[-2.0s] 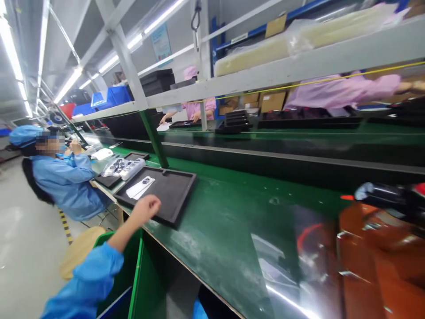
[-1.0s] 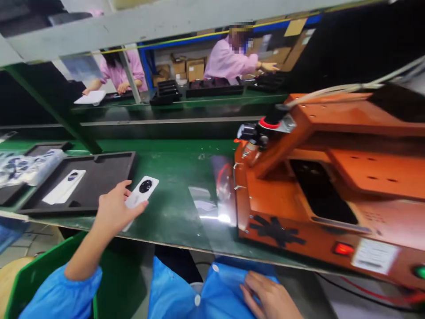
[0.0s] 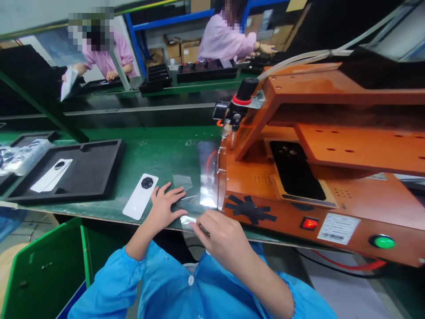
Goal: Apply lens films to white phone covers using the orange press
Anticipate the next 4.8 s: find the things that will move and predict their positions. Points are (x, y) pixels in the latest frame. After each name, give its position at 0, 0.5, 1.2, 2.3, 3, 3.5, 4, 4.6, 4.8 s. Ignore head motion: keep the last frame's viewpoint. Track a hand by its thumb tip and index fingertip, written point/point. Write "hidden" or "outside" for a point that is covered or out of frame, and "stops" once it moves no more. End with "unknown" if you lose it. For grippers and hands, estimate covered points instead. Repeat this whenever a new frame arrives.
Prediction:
white phone back cover: (141, 197) (141, 197) (141, 197) (141, 197) (161, 208) (163, 211) stops
clear plastic film strip: (186, 199) (187, 194) (184, 194) (182, 191) stops
round black lens film: hidden hidden (179, 204) hidden hidden (156, 198) stops
left hand: (184, 211)/(185, 194) (185, 207)/(183, 202) (185, 205)/(186, 202) (196, 239)/(190, 200) (166, 232)/(165, 219) (163, 233)/(162, 222) stops
right hand: (194, 220)/(201, 230) (192, 200)/(192, 203) (189, 200)/(189, 202) (197, 214)/(201, 219) (157, 188)/(167, 194) (158, 193)/(165, 199) (161, 193)/(166, 199) stops

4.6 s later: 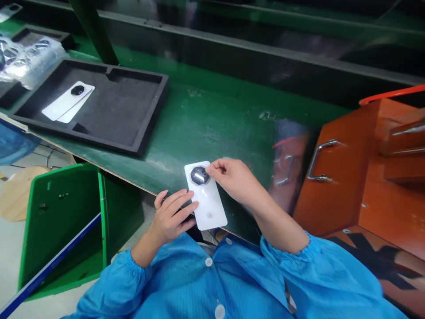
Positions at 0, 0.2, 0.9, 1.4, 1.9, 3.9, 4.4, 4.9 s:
white phone back cover: (206, 195) (205, 195) (206, 195) (205, 197) outside outside stops
clear plastic film strip: (246, 181) (246, 181) (246, 181) (246, 181) (246, 181) (246, 181) (246, 181) (234, 178)
round black lens film: (201, 175) (200, 175) (200, 175) (200, 176) outside hidden hidden hidden
left hand: (193, 214)/(196, 204) (192, 214)/(196, 204) (192, 213)/(197, 204) (190, 213)/(194, 207) (208, 213)/(216, 198) (329, 221)/(311, 175) (320, 232)/(311, 187) (229, 180)/(231, 161)
right hand: (207, 169)/(211, 177) (207, 169)/(213, 178) (209, 170)/(210, 176) (206, 225)/(205, 209) unknown

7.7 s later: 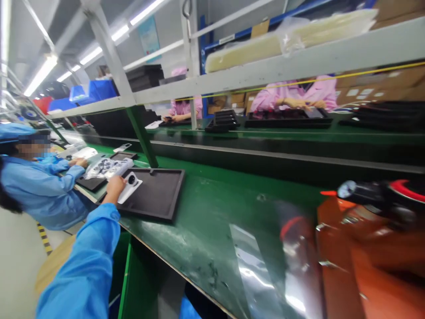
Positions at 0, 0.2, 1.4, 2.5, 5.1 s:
white phone back cover: (128, 187) (142, 181) (244, 294) (243, 294) hidden
left hand: (129, 178)/(125, 181) (141, 180)/(137, 175) outside/(233, 298) outside/(233, 299) unknown

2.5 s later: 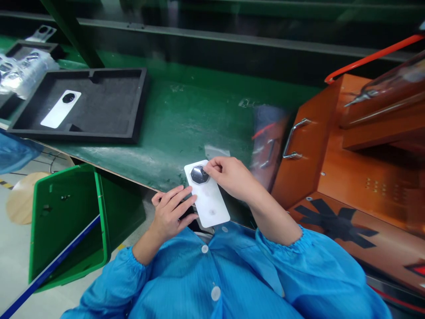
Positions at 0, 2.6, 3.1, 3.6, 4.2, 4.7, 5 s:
white phone back cover: (207, 193) hidden hidden hidden outside hidden outside
round black lens film: (200, 175) hidden hidden outside outside hidden hidden

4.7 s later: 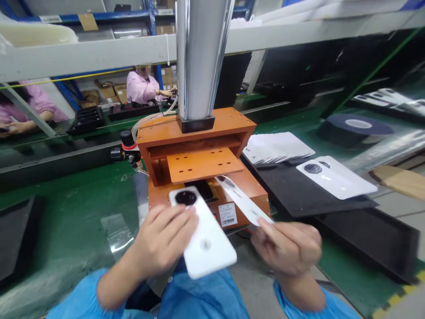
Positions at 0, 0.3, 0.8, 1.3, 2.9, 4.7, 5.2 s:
white phone back cover: (202, 231) (190, 294) (191, 293) (189, 284) hidden (326, 168) hidden
white phone back cover: (244, 204) (203, 184) (195, 183) (195, 185) (198, 189) (202, 201) (202, 201)
round black lens film: (186, 198) (172, 266) (181, 273) hidden hidden (315, 156) hidden
left hand: (188, 227)/(198, 215) (171, 297)/(181, 291) (178, 294)/(188, 288) (173, 294)/(185, 289) (178, 270)/(184, 273) unknown
right hand: (260, 218)/(256, 222) (206, 189)/(204, 190) (203, 196)/(199, 196) (206, 197)/(205, 190) (199, 171)/(198, 162) (334, 176)/(341, 178) unknown

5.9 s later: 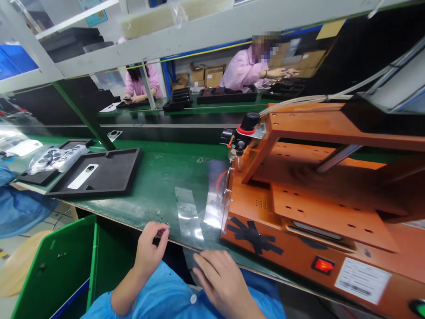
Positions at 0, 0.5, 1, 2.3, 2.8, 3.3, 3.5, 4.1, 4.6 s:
white phone back cover: (83, 176) (83, 176) (83, 176) (83, 176) (81, 177) (130, 209) (159, 228) (171, 231) (175, 231)
clear plastic film strip: (189, 216) (184, 221) (179, 224) (183, 207) stops
round black lens film: hidden hidden hidden hidden hidden hidden (181, 215) (168, 214) (170, 215)
left hand: (167, 228)/(169, 227) (187, 204)/(187, 193) (184, 200)/(186, 199) (174, 193)/(173, 178) (86, 172)/(79, 175) unknown
right hand: (205, 269)/(198, 261) (192, 200)/(190, 202) (189, 198)/(184, 199) unknown

